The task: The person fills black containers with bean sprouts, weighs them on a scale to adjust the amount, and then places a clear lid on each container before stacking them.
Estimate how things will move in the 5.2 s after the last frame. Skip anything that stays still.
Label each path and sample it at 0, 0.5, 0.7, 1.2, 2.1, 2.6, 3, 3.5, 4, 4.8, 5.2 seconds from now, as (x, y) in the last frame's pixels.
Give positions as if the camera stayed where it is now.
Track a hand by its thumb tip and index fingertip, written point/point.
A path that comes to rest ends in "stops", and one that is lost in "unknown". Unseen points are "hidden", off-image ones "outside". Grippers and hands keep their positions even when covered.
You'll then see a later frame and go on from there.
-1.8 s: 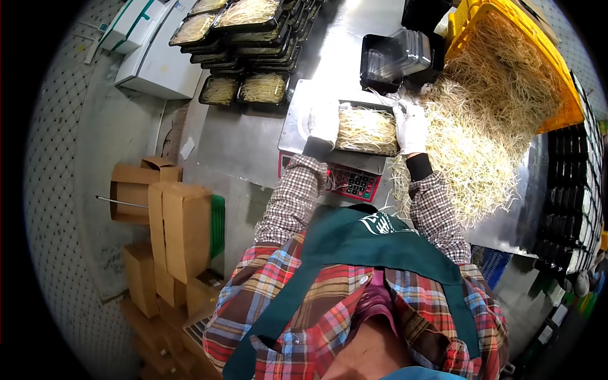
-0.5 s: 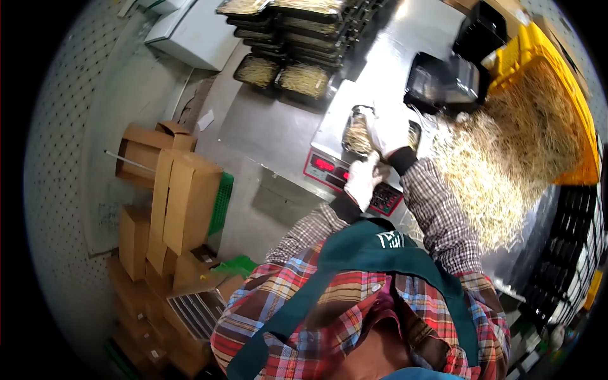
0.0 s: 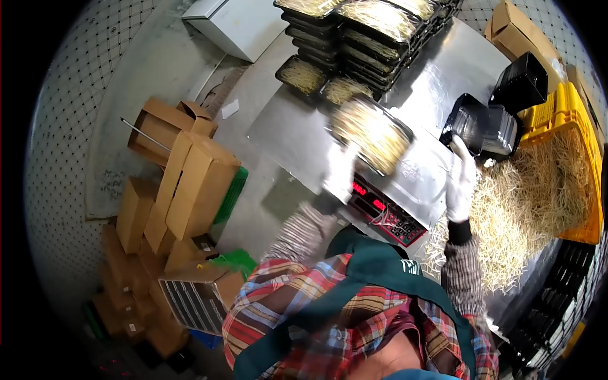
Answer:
lidded black container of bean sprouts: (371, 135) (297, 67) (303, 65) stops
bunch of bean sprouts: hidden hidden hidden hidden (570, 208) (539, 231) (515, 205) (507, 222) (504, 215) (517, 216) (509, 214)
left hand: (358, 141)/(358, 137) (287, 73)/(285, 74) (316, 74)/(301, 70) (502, 219)/(523, 208) (574, 191)/(580, 189) (526, 223)/(543, 198) (510, 211)/(513, 178) (494, 225)/(505, 204) (494, 203)/(496, 198) (527, 205)/(531, 189) (495, 213)/(501, 196)
right hand: (451, 159)/(455, 143) (464, 241)/(477, 233) (462, 258)/(491, 255) (513, 266)/(537, 263) (574, 217)/(583, 209) (543, 249)/(559, 222) (514, 215)/(528, 197) (506, 242)/(521, 214) (511, 231)/(520, 208) (521, 230)/(530, 207) (513, 231)/(528, 206)

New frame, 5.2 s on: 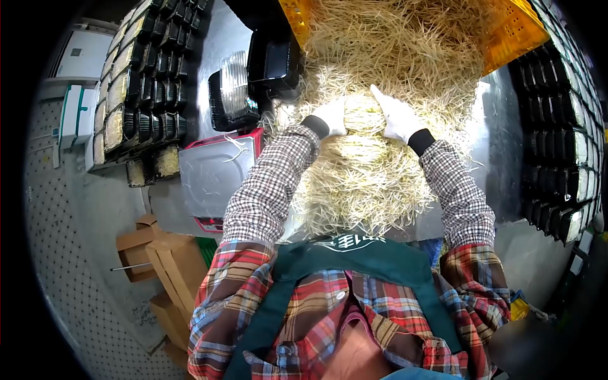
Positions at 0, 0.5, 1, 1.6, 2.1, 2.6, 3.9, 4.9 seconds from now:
black plastic container: (273, 57) (273, 57) (273, 57) (273, 50) (291, 59) (232, 172) (225, 182) (216, 187)
bunch of bean sprouts: (363, 114) (362, 127) (347, 114) (342, 108) (345, 97) (384, 86) (215, 190) (217, 187)
left hand: (346, 128)/(344, 104) (343, 123)/(348, 115) (304, 134)/(306, 118) (289, 65)/(282, 66) (305, 96)/(296, 86) (226, 211)/(226, 204) (211, 190)/(202, 172) (214, 186)/(205, 168)
right hand: (385, 128)/(374, 87) (446, 96)/(443, 93) (363, 123)/(361, 75) (353, 137)/(348, 82) (360, 117)/(357, 75) (390, 103)/(387, 82) (215, 194)/(196, 178) (229, 189)/(208, 162)

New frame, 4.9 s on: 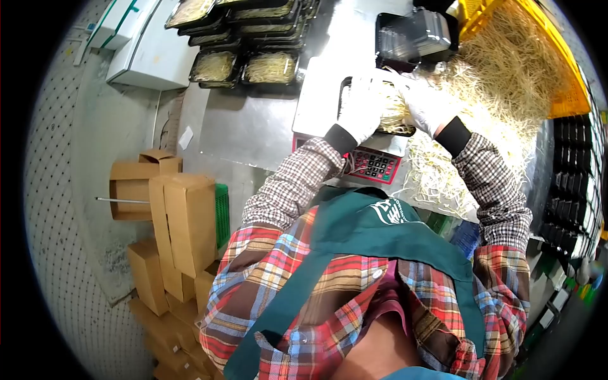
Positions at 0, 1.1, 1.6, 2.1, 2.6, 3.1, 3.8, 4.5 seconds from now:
left hand: (381, 104)/(379, 81) (385, 119)/(389, 82) (391, 119)/(396, 91) (347, 90)/(340, 61) (388, 126)/(390, 98) (389, 133)/(393, 92) (373, 130)/(377, 85) (363, 129)/(361, 77)
right hand: (400, 113)/(393, 76) (407, 120)/(411, 87) (468, 103)/(470, 106) (405, 108)/(402, 90) (386, 110)/(383, 93) (410, 93)/(408, 90) (450, 110)/(445, 100) (394, 129)/(394, 89)

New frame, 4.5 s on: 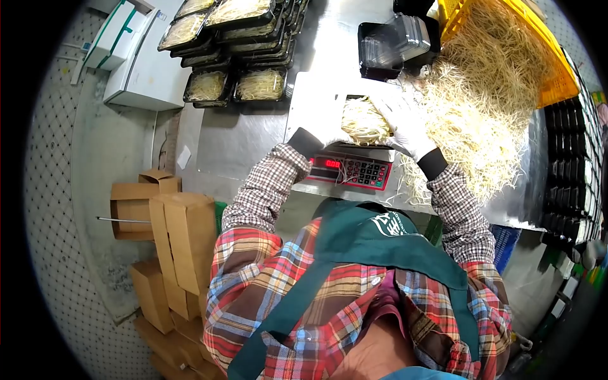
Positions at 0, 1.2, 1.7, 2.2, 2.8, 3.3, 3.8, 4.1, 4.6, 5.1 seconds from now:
black plastic container: (361, 121) (365, 118) (361, 118) (361, 118) (363, 122) (359, 127) (353, 129) (280, 95) (258, 78) (249, 84)
clear plastic lid: hidden (415, 33) (404, 36) (400, 44) (363, 120) (359, 125) (352, 128) (278, 93) (257, 76) (249, 81)
bunch of bean sprouts: (363, 120) (367, 117) (360, 118) (360, 118) (363, 121) (359, 126) (353, 129) (279, 94) (259, 77) (247, 82)
left hand: (351, 139)/(345, 88) (363, 126)/(362, 106) (311, 117)/(305, 92) (315, 111)/(275, 78) (335, 98)/(330, 89) (327, 102)/(330, 93) (325, 142)/(319, 139) (252, 113)/(248, 110) (269, 70)/(249, 61) (292, 68)/(270, 50)
right hand: (381, 135)/(377, 96) (382, 132)/(373, 103) (405, 39)/(399, 31) (424, 41)/(419, 31) (394, 96)/(396, 95) (388, 99)/(388, 103) (381, 139)/(384, 133) (310, 103)/(315, 102) (273, 94)/(276, 93) (423, 147)/(450, 117)

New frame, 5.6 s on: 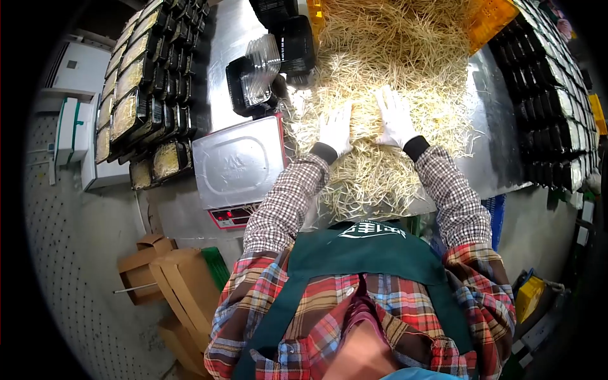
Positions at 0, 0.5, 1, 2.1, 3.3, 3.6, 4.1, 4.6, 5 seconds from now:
black plastic container: (293, 46) (293, 46) (293, 46) (293, 46) (293, 46) (293, 46) (293, 46) (291, 40) (289, 34)
bunch of bean sprouts: (365, 119) (355, 107) (362, 132) (344, 126) (370, 111) (336, 130) (329, 136) (338, 121) (358, 94)
left hand: (351, 142)/(349, 106) (350, 140)/(339, 94) (347, 150)/(344, 121) (342, 124)/(328, 96) (335, 145)/(340, 120) (329, 166)/(313, 147) (336, 153)/(335, 154) (313, 56)/(301, 51) (309, 44)/(297, 49)
right hand: (380, 135)/(378, 93) (361, 122)/(362, 81) (381, 139)/(365, 108) (352, 143)/(343, 110) (402, 100)/(397, 81) (351, 124)/(340, 95) (344, 154)/(331, 108) (348, 138)/(338, 99) (367, 111)/(361, 81)

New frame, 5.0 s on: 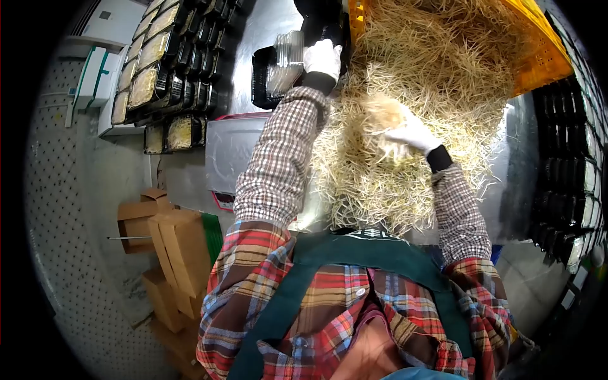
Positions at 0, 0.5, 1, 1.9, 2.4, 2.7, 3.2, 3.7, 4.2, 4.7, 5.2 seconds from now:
black plastic container: (325, 32) (390, 130) (386, 135) (240, 170) (243, 168) (228, 177) (242, 175) (258, 165) (246, 171) stops
bunch of bean sprouts: (382, 116) (436, 147) (461, 138) (240, 169) (239, 169) (224, 177) (241, 176) (256, 168) (246, 171) (245, 172) (252, 171)
left hand: (343, 49)/(330, 52) (365, 149)/(372, 137) (358, 126)/(350, 103) (234, 183)/(230, 146) (248, 177)/(233, 145) (227, 189)/(220, 148) (239, 165)/(236, 148) (255, 157)/(249, 138) (218, 152)/(220, 143) (251, 180)/(244, 154) (248, 183)/(251, 155)
right hand: (386, 137)/(389, 101) (437, 166)/(446, 125) (461, 156)/(467, 125) (243, 167)/(229, 151) (246, 175)/(215, 155) (238, 177)/(211, 161) (243, 171)/(232, 148) (277, 160)/(286, 155) (287, 157)/(273, 129) (243, 174)/(234, 159) (301, 155)/(302, 149)

